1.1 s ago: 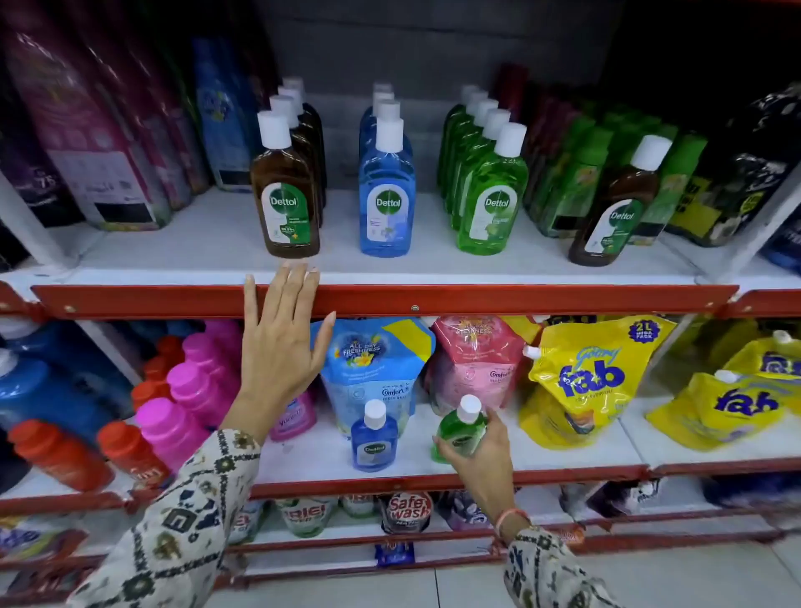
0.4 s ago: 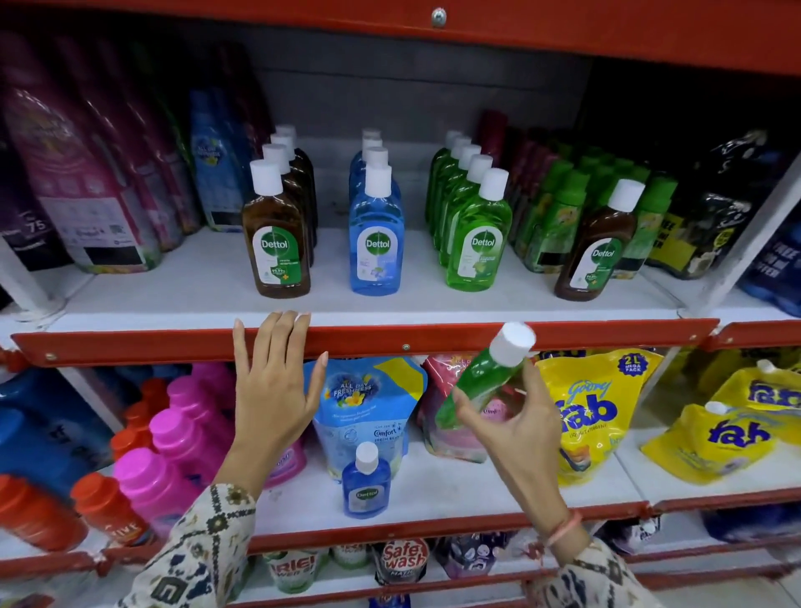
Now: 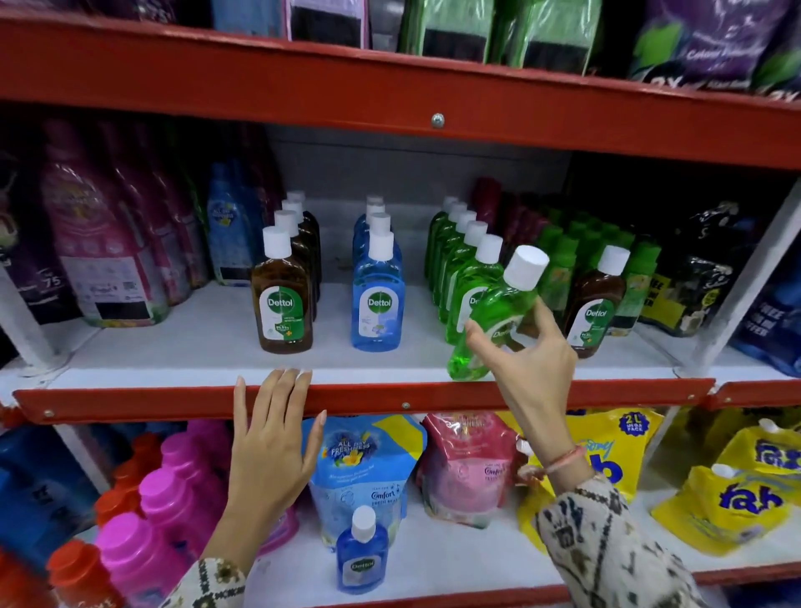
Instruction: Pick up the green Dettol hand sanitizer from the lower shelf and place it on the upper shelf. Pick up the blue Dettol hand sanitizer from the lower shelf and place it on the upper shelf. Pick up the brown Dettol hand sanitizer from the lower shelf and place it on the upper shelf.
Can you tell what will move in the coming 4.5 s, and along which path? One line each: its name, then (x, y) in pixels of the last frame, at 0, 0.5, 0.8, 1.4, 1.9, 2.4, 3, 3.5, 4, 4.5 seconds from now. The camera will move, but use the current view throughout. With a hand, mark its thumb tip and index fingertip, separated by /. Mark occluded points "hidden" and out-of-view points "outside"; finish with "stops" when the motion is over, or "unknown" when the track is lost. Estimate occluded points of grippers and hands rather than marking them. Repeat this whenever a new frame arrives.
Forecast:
blue Dettol bottle: (362, 553) (362, 553) (362, 553) (360, 553) (375, 541) (409, 376) (386, 321) stops
right hand: (466, 323)/(507, 293) (470, 317)/(500, 305) (474, 340)/(528, 310) (327, 575)/(379, 525) (342, 559)/(388, 510) (377, 394)/(420, 350) (362, 320)/(404, 289) (368, 318)/(416, 287) (559, 332)/(607, 324) (559, 316)/(603, 324)

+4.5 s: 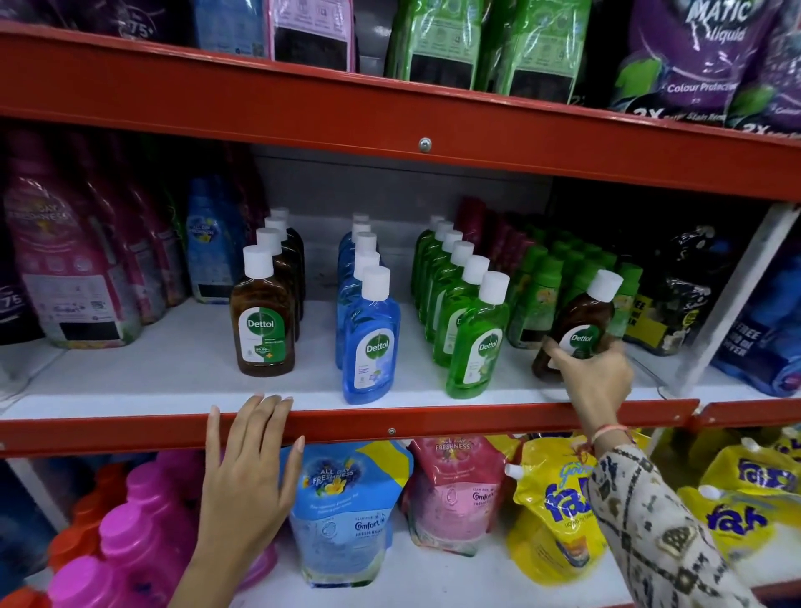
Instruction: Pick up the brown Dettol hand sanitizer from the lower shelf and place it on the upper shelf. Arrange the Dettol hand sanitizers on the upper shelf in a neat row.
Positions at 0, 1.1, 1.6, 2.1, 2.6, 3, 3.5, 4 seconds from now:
brown Dettol bottle: (578, 330) (258, 345) stops
left hand: (296, 440)/(281, 403) (231, 438)/(211, 408) (217, 386)/(210, 338) (207, 369)/(214, 329) (260, 386)/(261, 346) (360, 365)/(348, 328) (344, 354)/(342, 322) (453, 379)/(438, 343)
right hand: (546, 337)/(589, 344) (215, 361)/(293, 344) (268, 373)/(284, 353) (259, 387)/(284, 362) (361, 370)/(362, 363) (382, 373)/(383, 362) (380, 387)/(386, 358) (500, 364)/(504, 350)

